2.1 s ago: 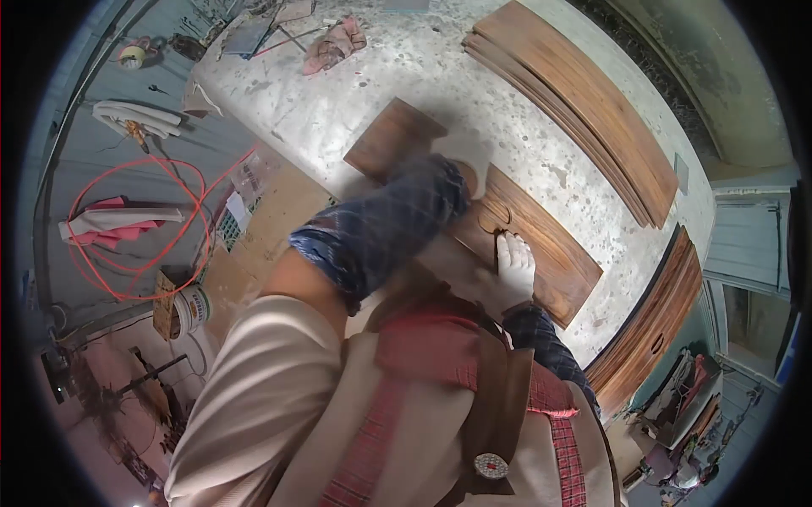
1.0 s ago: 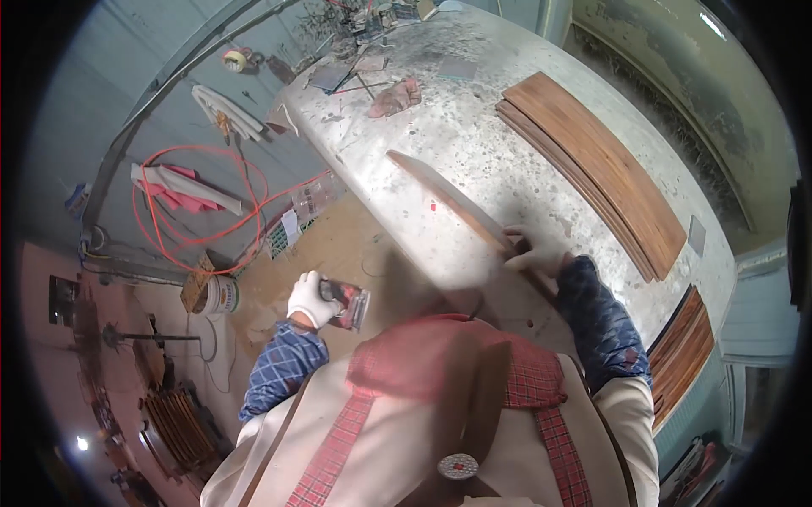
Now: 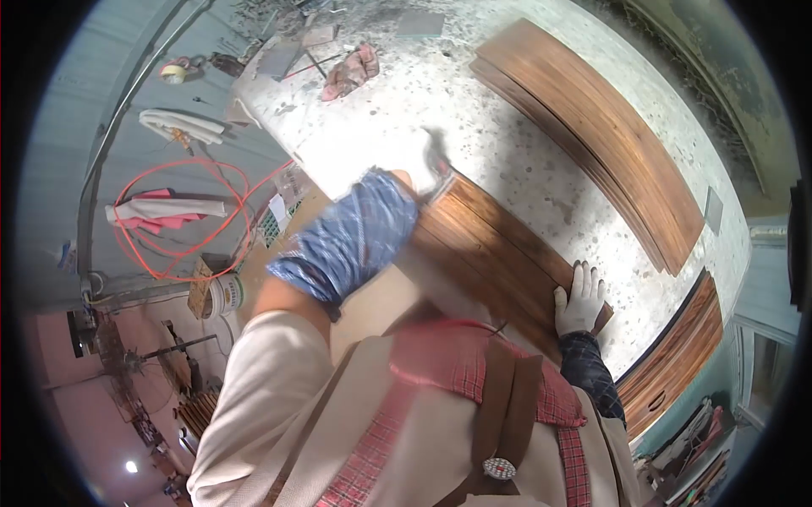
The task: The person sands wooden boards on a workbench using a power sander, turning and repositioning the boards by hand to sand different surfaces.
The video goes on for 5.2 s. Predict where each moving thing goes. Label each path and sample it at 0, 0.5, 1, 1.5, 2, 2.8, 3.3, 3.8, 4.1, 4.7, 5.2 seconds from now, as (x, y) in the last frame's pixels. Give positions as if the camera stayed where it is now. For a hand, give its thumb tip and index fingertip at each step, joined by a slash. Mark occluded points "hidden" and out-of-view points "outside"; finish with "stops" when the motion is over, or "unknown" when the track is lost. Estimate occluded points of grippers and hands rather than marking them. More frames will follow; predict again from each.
red and black power sander: (431, 177) (387, 183) (536, 227) (467, 207) (614, 321) (559, 340) (371, 187) (559, 269) (582, 328) (410, 160) (517, 263)
left hand: (434, 165)/(423, 148) (384, 188)/(382, 157) (529, 242)/(541, 223) (477, 199)/(461, 166) (610, 326)/(620, 301) (555, 340)/(561, 329) (370, 187)/(363, 164) (571, 263)/(570, 248) (591, 335)/(597, 317) (404, 150)/(399, 131) (519, 258)/(513, 240)
right hand: (560, 290)/(580, 263) (562, 295)/(581, 267) (565, 294)/(583, 267) (570, 289)/(588, 271) (611, 316)/(634, 308) (619, 320)/(637, 314) (626, 329)/(645, 319) (619, 325)/(641, 317) (620, 320)/(639, 313) (624, 331)/(642, 322) (619, 324)/(639, 316)

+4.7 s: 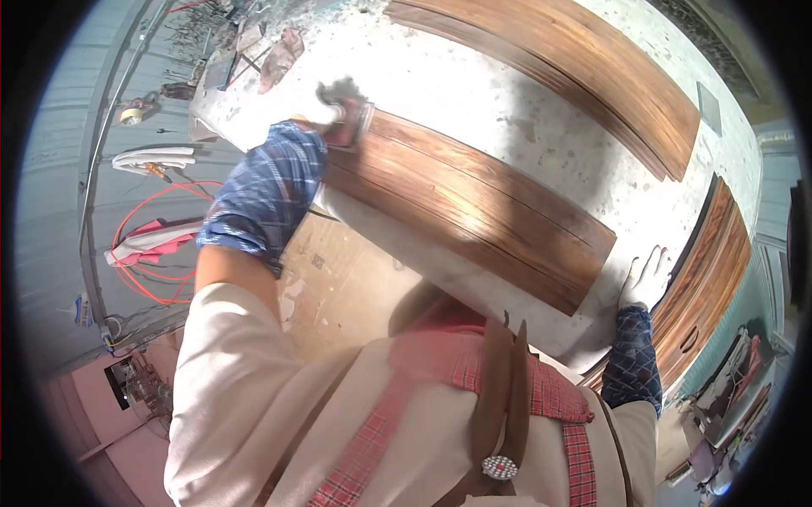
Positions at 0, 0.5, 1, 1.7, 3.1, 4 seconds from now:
red and black power sander: (348, 122) (477, 196) (550, 271) (355, 128) (292, 152) (321, 241)
wooden board with round recess: (469, 203) (469, 203) (469, 203) (469, 203) (450, 176) (527, 35)
left hand: (338, 113)/(330, 97) (478, 189)/(465, 171) (547, 278)/(550, 258) (348, 119)/(336, 105) (281, 150)/(268, 129) (319, 258)/(291, 237)
right hand: (639, 261)/(659, 247) (631, 253)/(654, 240) (631, 247)/(652, 236) (637, 257)/(659, 243) (477, 201)/(500, 143) (559, 3)/(568, 10)

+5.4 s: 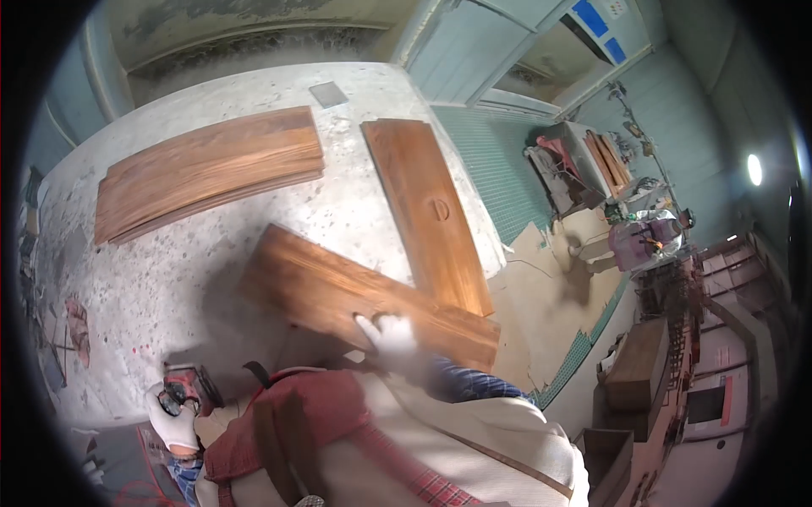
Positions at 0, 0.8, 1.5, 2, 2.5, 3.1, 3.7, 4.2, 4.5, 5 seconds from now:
red and black power sander: (185, 390) (164, 316) (175, 291) (149, 330) (210, 288) (160, 302) (320, 252) (271, 282) (331, 266) (288, 265)
wooden board with round recess: (368, 304) (235, 306) stops
left hand: (185, 402)/(165, 385) (160, 309)/(143, 305) (171, 284)/(156, 277) (145, 331)/(129, 316) (217, 286)/(209, 273) (154, 292)/(138, 287) (324, 253)/(307, 236) (267, 276)/(250, 274) (336, 267)/(320, 260) (288, 254)/(269, 246)
right hand: (369, 349)/(359, 313) (310, 265)/(309, 235) (322, 263)/(322, 236) (326, 262)/(326, 236) (328, 261)/(327, 234) (321, 264)/(322, 235) (354, 245)/(358, 223) (355, 251)/(359, 229) stops

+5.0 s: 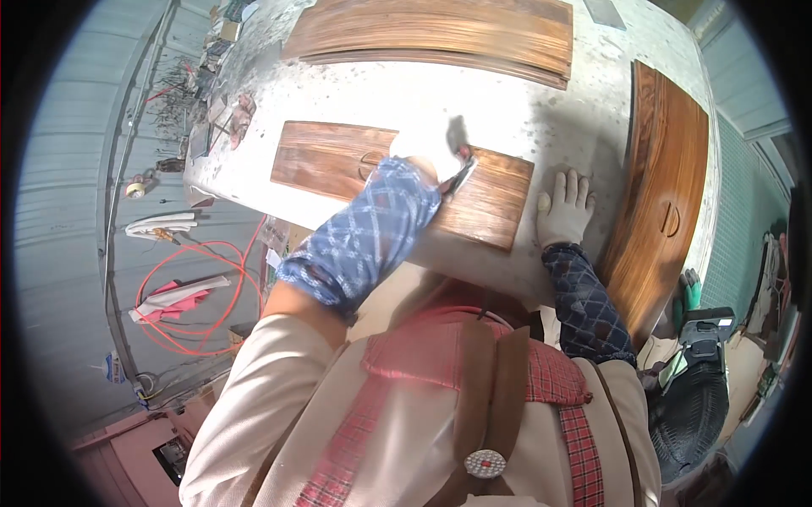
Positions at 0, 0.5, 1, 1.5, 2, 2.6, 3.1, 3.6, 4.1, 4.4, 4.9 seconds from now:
red and black power sander: (457, 162) (488, 206) (498, 211) (342, 190) (329, 157) (285, 157) (418, 136) (426, 168) (455, 210) (344, 191) (307, 165)
left hand: (462, 152)/(447, 132) (490, 208)/(478, 181) (509, 213)/(492, 187) (338, 190)/(329, 172) (329, 161)/(320, 153) (279, 145)/(269, 142) (418, 129)/(408, 116) (428, 163)/(412, 149) (455, 219)/(446, 197) (340, 194)/(327, 185) (308, 167)/(301, 156)
right hand: (545, 195)/(562, 174) (540, 196)/(557, 173) (540, 192)/(559, 170) (559, 199)/(576, 177) (559, 200)/(573, 177) (569, 203)/(583, 178) (556, 201)/(574, 178) (549, 195)/(567, 175) (549, 194)/(566, 174) (561, 197)/(577, 176) (572, 201)/(584, 177)

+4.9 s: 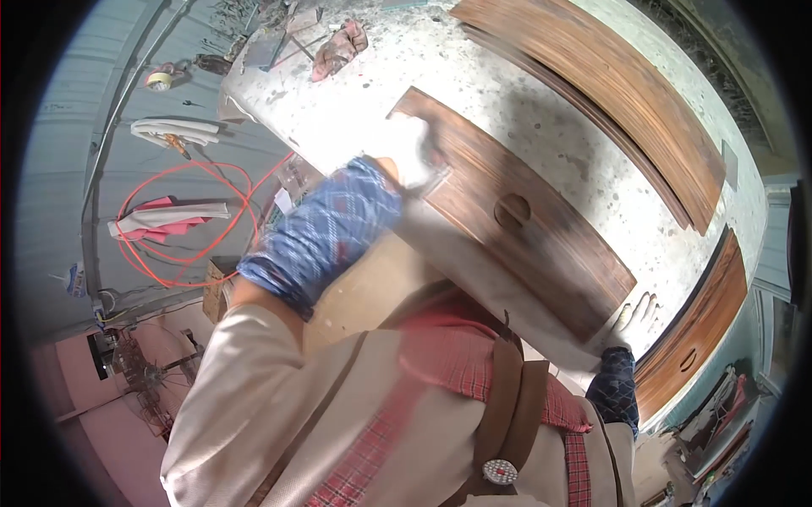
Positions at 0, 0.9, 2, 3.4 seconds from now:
red and black power sander: (429, 162) (377, 160) (382, 201) (504, 164)
wooden board with round recess: (511, 213) (515, 210) (500, 209) (483, 202)
left hand: (431, 167)/(423, 147) (372, 157)/(372, 129) (380, 212)/(365, 182) (506, 176)/(506, 161)
right hand: (632, 309)/(649, 295) (586, 241)/(604, 219) (563, 258)/(582, 233) (581, 257)/(600, 230)

